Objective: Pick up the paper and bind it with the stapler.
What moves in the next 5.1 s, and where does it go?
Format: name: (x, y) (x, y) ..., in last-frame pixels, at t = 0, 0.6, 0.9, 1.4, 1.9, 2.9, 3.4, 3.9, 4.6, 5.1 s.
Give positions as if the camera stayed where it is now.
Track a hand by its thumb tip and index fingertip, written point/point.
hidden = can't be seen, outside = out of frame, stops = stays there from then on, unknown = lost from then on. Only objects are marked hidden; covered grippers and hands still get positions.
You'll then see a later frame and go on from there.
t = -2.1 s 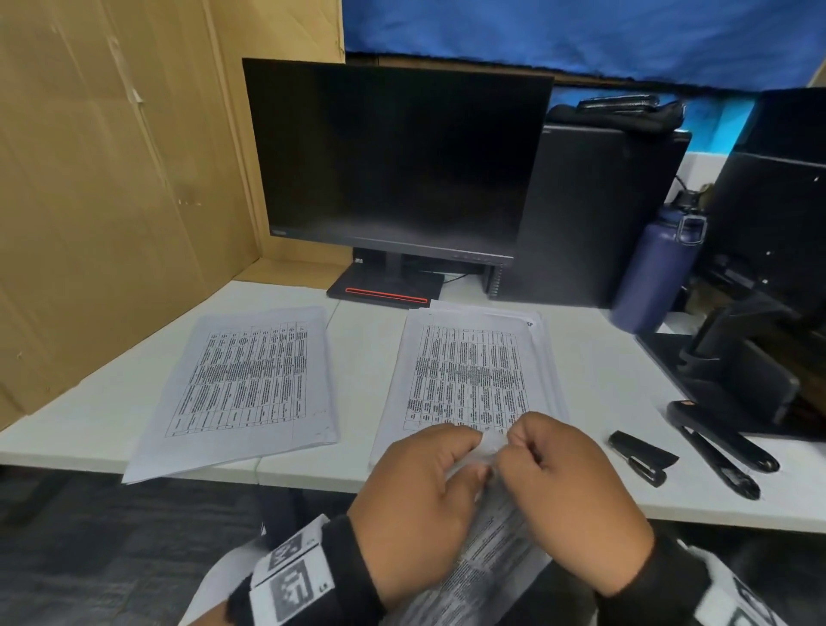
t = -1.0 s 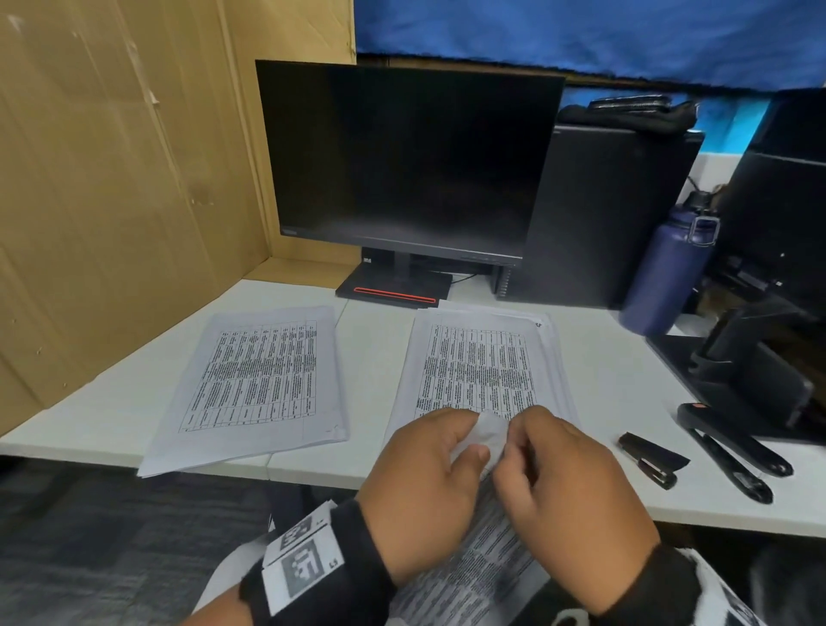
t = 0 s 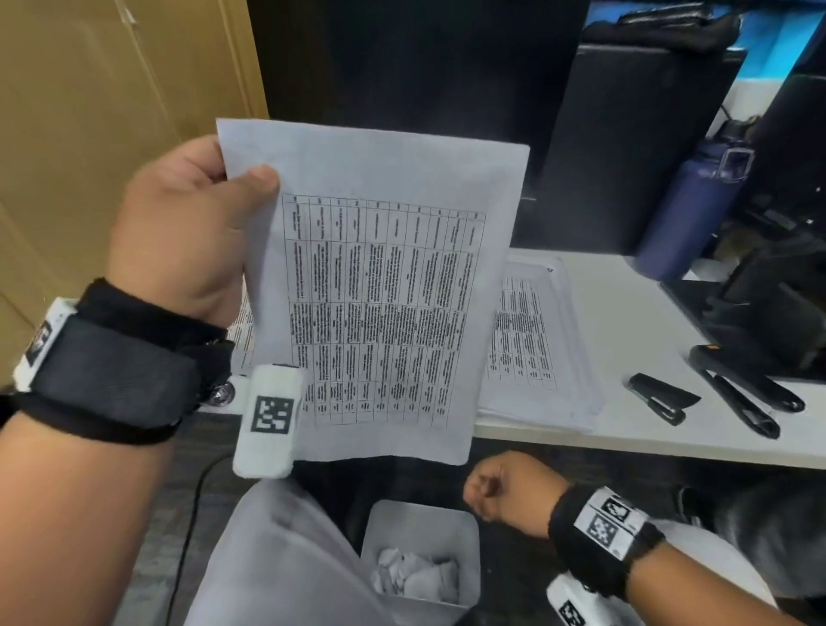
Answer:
printed paper set: (377, 303) (406, 309) (451, 348) (522, 259) (539, 207) (512, 251) (483, 230) (497, 167) (512, 258) (508, 257)
left hand: (265, 179)/(280, 152) (291, 188)/(311, 160) (326, 215)/(350, 193) (422, 263)/(435, 241) (437, 201)/(453, 167) (433, 303)/(446, 285) (429, 182)/(428, 183) (427, 229)/(383, 161) (426, 297)/(441, 280) (429, 293)/(443, 305)
right hand: (482, 512)/(471, 514) (499, 415)/(518, 403) (521, 368)/(511, 347) (578, 310)/(570, 277) (601, 247)/(612, 205) (574, 303)/(565, 272) (573, 202)/(544, 112) (615, 179)/(620, 180) (579, 303)/(571, 281) (577, 297)/(568, 273)

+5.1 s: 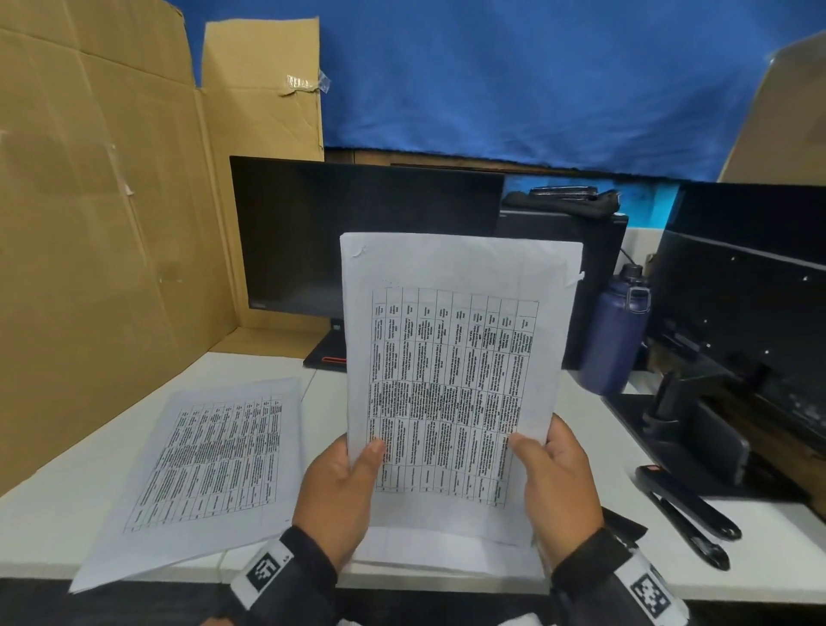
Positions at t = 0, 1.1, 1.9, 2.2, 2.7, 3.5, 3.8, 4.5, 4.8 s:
printed paper set: (449, 398) (535, 591) outside (517, 618) (470, 459) (423, 530) stops
printed paper set: (213, 461) (213, 461) (213, 461) (213, 461) (213, 461) (226, 457) (230, 458) (453, 352) (455, 391)
large black stapler with orange tab: (688, 511) (674, 435) (635, 428) (631, 411) (658, 494) (690, 515) stops
left hand: (377, 434)/(392, 445) (378, 535)/(377, 564) (383, 562)/(365, 576) (396, 559)/(390, 578) (376, 455)/(372, 464) (194, 458)/(152, 437) (171, 489)/(162, 487) (342, 356)/(358, 340) (365, 396)/(375, 374)
right hand: (514, 434)/(502, 414) (693, 384)/(656, 396) (647, 379)/(593, 415) (610, 365)/(593, 400) (643, 506)/(650, 508) (561, 486)/(562, 461) (535, 505)/(531, 477) (522, 388)/(525, 351) (520, 412)/(524, 382)

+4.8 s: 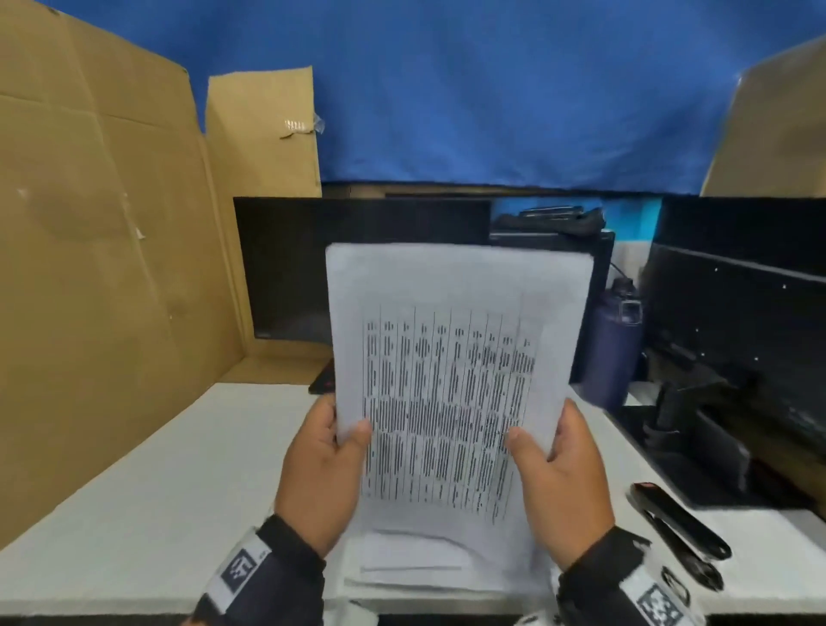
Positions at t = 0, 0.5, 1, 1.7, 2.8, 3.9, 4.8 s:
printed paper set: (445, 413) (424, 414) (428, 391) (432, 344) (425, 387) (424, 355) hidden
small black staple remover: (623, 543) (623, 543) hidden hidden hidden (593, 487) hidden
left hand: (365, 420)/(373, 399) (360, 446)/(366, 422) (356, 446)/(375, 437) (346, 371)/(277, 292) (356, 466)/(372, 451) (365, 455)/(378, 421) unknown
right hand: (513, 429)/(514, 401) (505, 431)/(492, 405) (495, 437)/(505, 393) (520, 343)/(518, 355) (515, 422)/(504, 422) (540, 481)/(534, 467) unknown

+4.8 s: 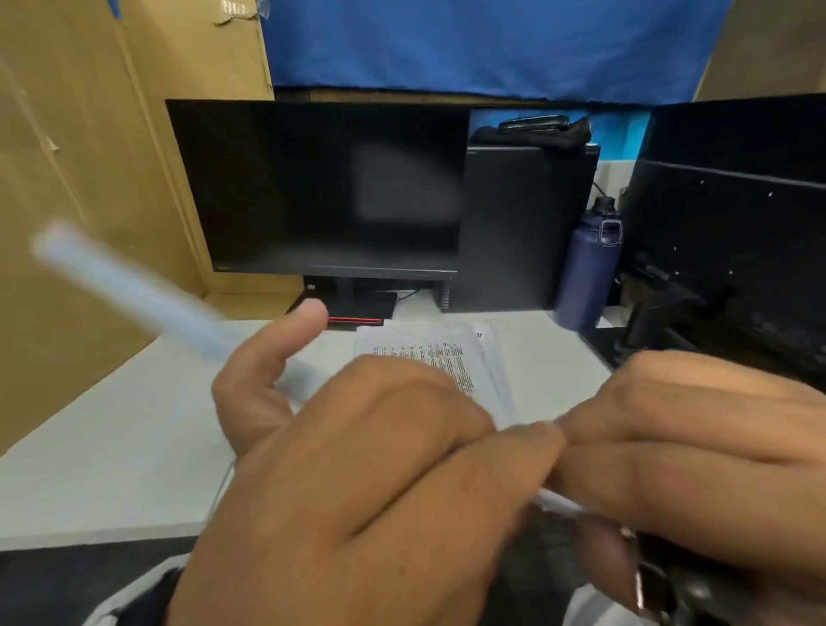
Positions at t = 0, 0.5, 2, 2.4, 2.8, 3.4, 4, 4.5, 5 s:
printed paper set: hidden hidden (449, 553) (446, 551) (449, 553) (465, 562) (441, 543) (440, 565) (447, 575)
small black staple remover: hidden hidden (465, 437) (465, 441) (469, 437) (471, 455) (573, 440) (592, 448) (592, 448)

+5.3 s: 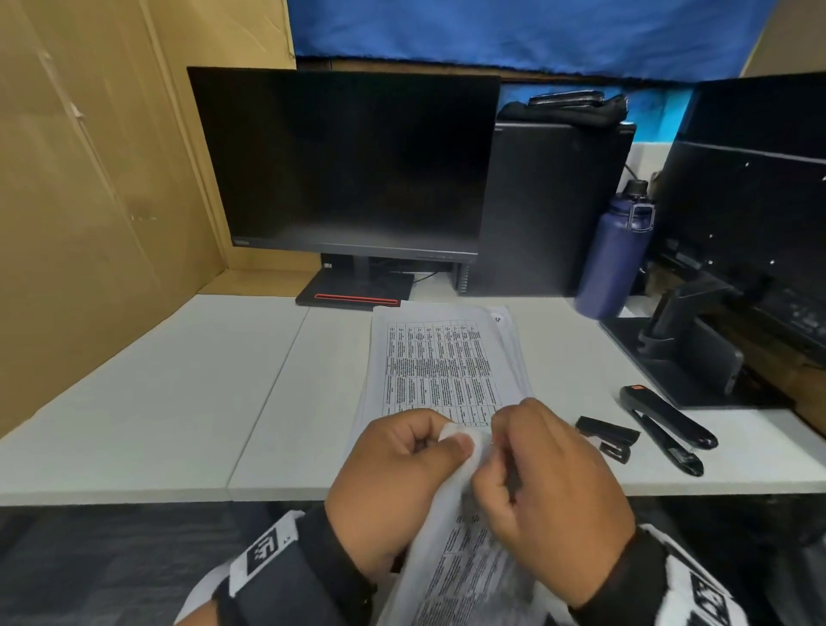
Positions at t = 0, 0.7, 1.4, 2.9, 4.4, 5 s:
printed paper set: (465, 561) (381, 437) (406, 423) (452, 327) (428, 451) (479, 487)
large black stapler with orange tab: (667, 423) (667, 423) (667, 423) (667, 423) (677, 380) (657, 373)
left hand: (470, 440)/(469, 459) (314, 282)/(324, 300) (294, 273)/(314, 285) (388, 329)/(402, 330) (355, 419)/(330, 453) (416, 456)/(421, 471)
right hand: (490, 452)/(501, 456) (447, 567)/(440, 571) (489, 421)/(500, 368) (537, 336)/(523, 324) (668, 377)/(668, 387) (625, 360)/(621, 347)

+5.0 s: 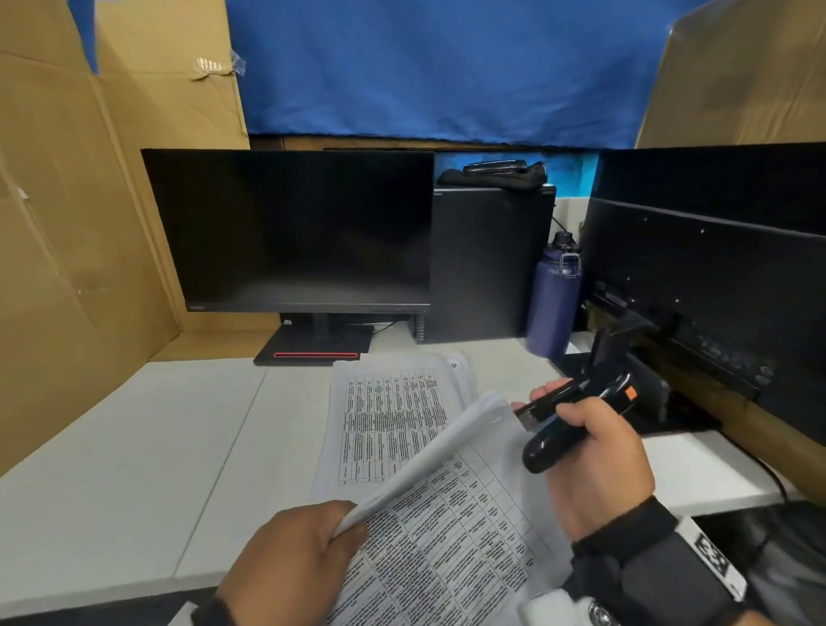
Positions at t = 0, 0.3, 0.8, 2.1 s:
printed paper set: (439, 542) (457, 553) (478, 566) (406, 435)
left hand: (372, 518)/(376, 534) (385, 516)/(363, 551) (411, 530)/(405, 550) unknown
right hand: (555, 404)/(549, 393) (587, 358)/(550, 389) (588, 345)/(551, 389) unknown

